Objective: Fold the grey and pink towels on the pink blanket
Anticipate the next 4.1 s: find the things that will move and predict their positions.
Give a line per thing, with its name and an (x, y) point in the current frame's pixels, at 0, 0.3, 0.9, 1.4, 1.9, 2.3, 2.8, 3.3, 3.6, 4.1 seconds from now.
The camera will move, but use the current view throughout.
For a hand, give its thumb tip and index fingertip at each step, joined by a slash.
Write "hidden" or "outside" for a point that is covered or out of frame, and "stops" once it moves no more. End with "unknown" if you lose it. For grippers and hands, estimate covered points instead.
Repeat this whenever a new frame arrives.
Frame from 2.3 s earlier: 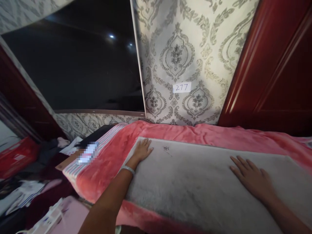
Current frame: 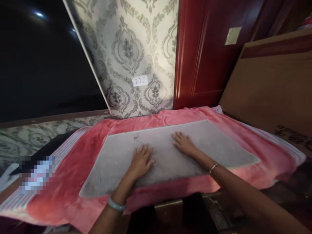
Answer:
left hand: (151, 161)/(151, 149) (156, 164)/(156, 152) (152, 162)/(154, 152) (154, 161)/(154, 150) (155, 160)/(156, 150) (156, 162)/(156, 151) (171, 148)/(173, 141) (169, 134)/(165, 128) (169, 134)/(165, 128) (162, 136)/(160, 131)
right hand: (175, 142)/(173, 135) (181, 135)/(180, 129) (200, 123)/(201, 120) (205, 131)/(206, 126) (226, 140)/(228, 135) (188, 132)/(188, 126) (182, 135)/(182, 128) (180, 134)/(180, 129) (174, 133)/(172, 128) (179, 131)/(179, 126)

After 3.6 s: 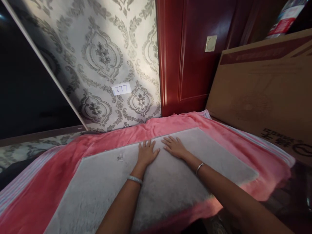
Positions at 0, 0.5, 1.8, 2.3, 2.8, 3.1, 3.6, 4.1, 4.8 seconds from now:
left hand: (159, 149)/(154, 141) (150, 153)/(148, 145) (100, 165)/(97, 158) unknown
right hand: (164, 147)/(161, 141) (169, 143)/(169, 137) (201, 154)/(200, 147) unknown

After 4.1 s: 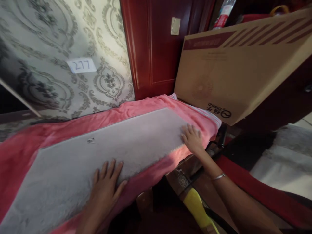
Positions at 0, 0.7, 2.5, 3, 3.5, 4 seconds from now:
grey towel: (122, 150) (122, 150) (130, 149) (146, 142) (148, 143) (149, 139)
left hand: (123, 178)/(123, 162) (143, 164)/(136, 151) (10, 193)/(7, 202) (130, 151)/(132, 153) (130, 174)/(137, 160) (144, 163)/(151, 153)
right hand: (181, 134)/(180, 128) (147, 153)/(143, 145) (144, 153)/(141, 145) (147, 144)/(143, 139) (129, 135)/(127, 129) (141, 129)/(133, 124)

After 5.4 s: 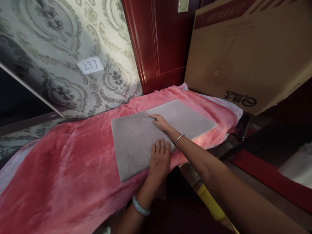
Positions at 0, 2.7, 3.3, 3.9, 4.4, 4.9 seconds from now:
grey towel: (160, 133) (130, 150) (133, 147) (133, 147) (136, 148) (119, 158)
left hand: (167, 153)/(168, 142) (84, 152)/(82, 150) (116, 143)/(113, 134) (123, 142)/(120, 132) (135, 147)/(131, 136) (86, 135)/(102, 134)
right hand: (153, 121)/(147, 116) (85, 219)/(81, 197) (122, 167)/(119, 155) (177, 124)/(175, 118) (169, 123)/(167, 126) (104, 152)/(96, 150)

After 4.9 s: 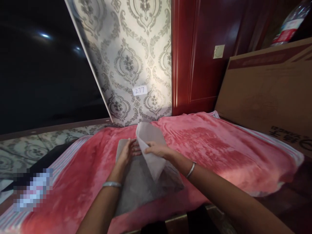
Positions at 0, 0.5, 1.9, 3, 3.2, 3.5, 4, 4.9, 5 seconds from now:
left hand: (130, 137)/(139, 140) (136, 150)/(137, 147) (133, 164)/(128, 151) (145, 172)/(141, 160) (143, 161)/(140, 151) (140, 155)/(135, 147) (127, 146)/(128, 145) (145, 157)/(141, 145) (151, 169)/(149, 156)
right hand: (144, 154)/(138, 151) (138, 180)/(134, 172) (159, 179)/(156, 162) (149, 159)/(147, 149) (149, 158)/(147, 149) (149, 158)/(147, 149) (149, 158)/(147, 149) (159, 149)/(159, 138) (159, 149)/(159, 139)

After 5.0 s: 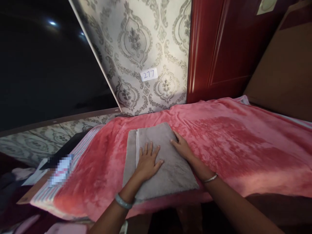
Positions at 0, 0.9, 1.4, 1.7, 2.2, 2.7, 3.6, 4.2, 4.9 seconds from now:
grey towel: (157, 160) (150, 164) (145, 162) (155, 141) (172, 161) (172, 153) (170, 152) stops
left hand: (163, 162)/(159, 147) (163, 141)/(161, 145) (156, 145)/(159, 142) (150, 114)/(149, 112) (148, 155)/(148, 155) (148, 146)/(147, 141) (147, 165)/(142, 156) (159, 185)/(161, 171) (143, 175)/(139, 165)
right hand: (171, 140)/(171, 129) (170, 156)/(159, 146) (171, 162)/(164, 152) (184, 146)/(170, 148) (196, 156)/(191, 156) unknown

